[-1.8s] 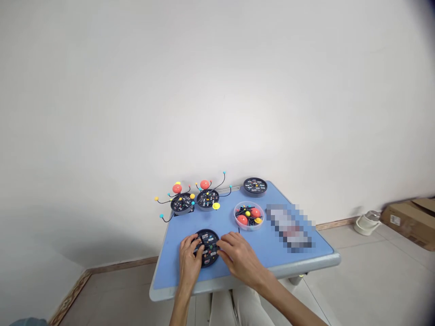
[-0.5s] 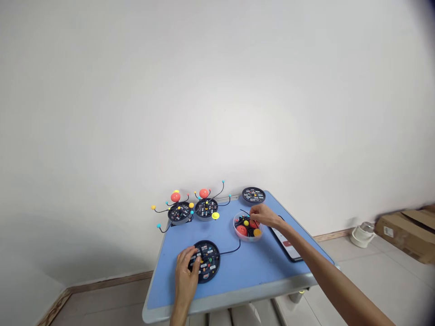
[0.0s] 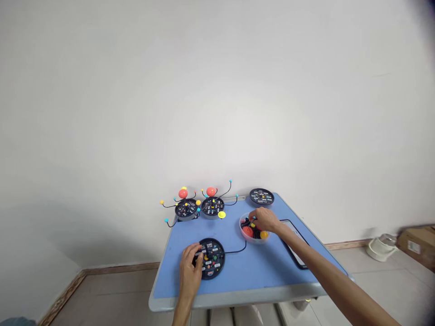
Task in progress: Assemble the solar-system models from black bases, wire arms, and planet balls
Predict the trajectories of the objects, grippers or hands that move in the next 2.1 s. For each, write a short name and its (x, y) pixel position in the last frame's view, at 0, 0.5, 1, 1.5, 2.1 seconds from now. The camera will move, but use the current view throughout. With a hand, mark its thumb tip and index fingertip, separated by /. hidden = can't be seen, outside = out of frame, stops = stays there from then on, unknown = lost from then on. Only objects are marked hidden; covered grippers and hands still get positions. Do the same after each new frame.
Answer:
black curved wire arm: hidden hidden (272, 246) (249, 296) outside
black straight connector rod: hidden hidden (258, 240) (228, 292) (220, 322)
left hand: (201, 250)/(202, 246) (196, 250)/(200, 246) (190, 250)/(194, 245) (216, 321)/(217, 301) outside
right hand: (248, 220)/(251, 219) (250, 220)/(251, 221) (253, 235)/(259, 246) (229, 290)/(228, 301) outside

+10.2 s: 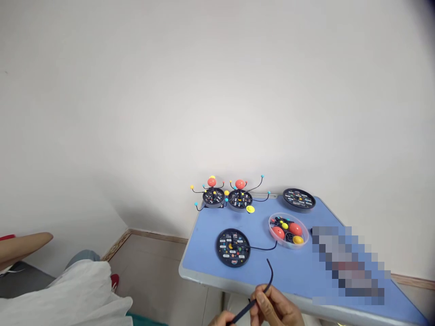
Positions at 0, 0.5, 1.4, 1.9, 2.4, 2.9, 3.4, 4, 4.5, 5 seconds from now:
black curved wire arm: (249, 292) (228, 290) (196, 249) (201, 226) (202, 230) (204, 237) (205, 240) (206, 237) stops
black straight connector rod: (240, 318) outside (222, 253) (222, 230) (224, 234) (225, 241) stops

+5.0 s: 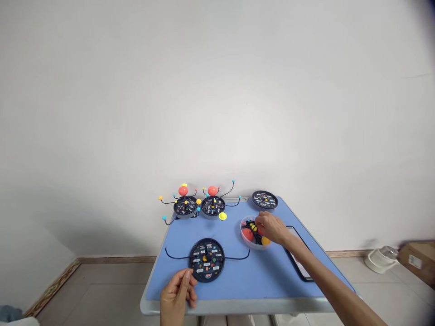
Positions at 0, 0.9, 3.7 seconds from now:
right hand: (263, 224)/(258, 229) (251, 227)/(255, 227) (268, 298)/(260, 300)

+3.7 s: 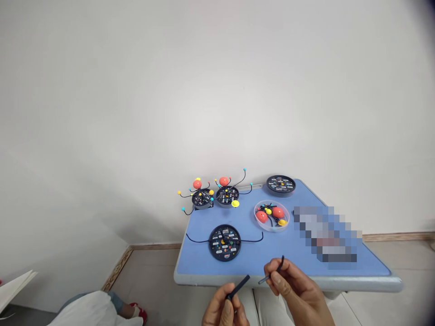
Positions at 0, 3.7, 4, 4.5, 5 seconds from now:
black curved wire arm: (274, 272) (254, 273) (252, 275) (239, 248) (230, 228)
right hand: (274, 271)/(269, 273) (248, 271)/(248, 286) (244, 270)/(243, 284) unknown

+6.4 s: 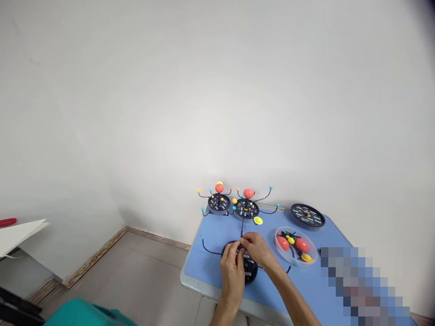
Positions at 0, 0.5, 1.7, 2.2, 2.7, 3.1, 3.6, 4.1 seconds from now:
black straight connector rod: hidden hidden hidden (299, 228) (302, 295) outside outside outside
short black curved wire arm: hidden hidden hidden hidden (306, 294) outside (311, 291) (294, 324)
left hand: (237, 250)/(240, 241) (234, 255)/(239, 253) unknown
right hand: (241, 239)/(244, 248) (246, 250)/(241, 253) (287, 235)/(288, 231) (299, 229)/(303, 237) (303, 293)/(304, 308) outside (305, 281)/(305, 293) (285, 303)/(281, 313)

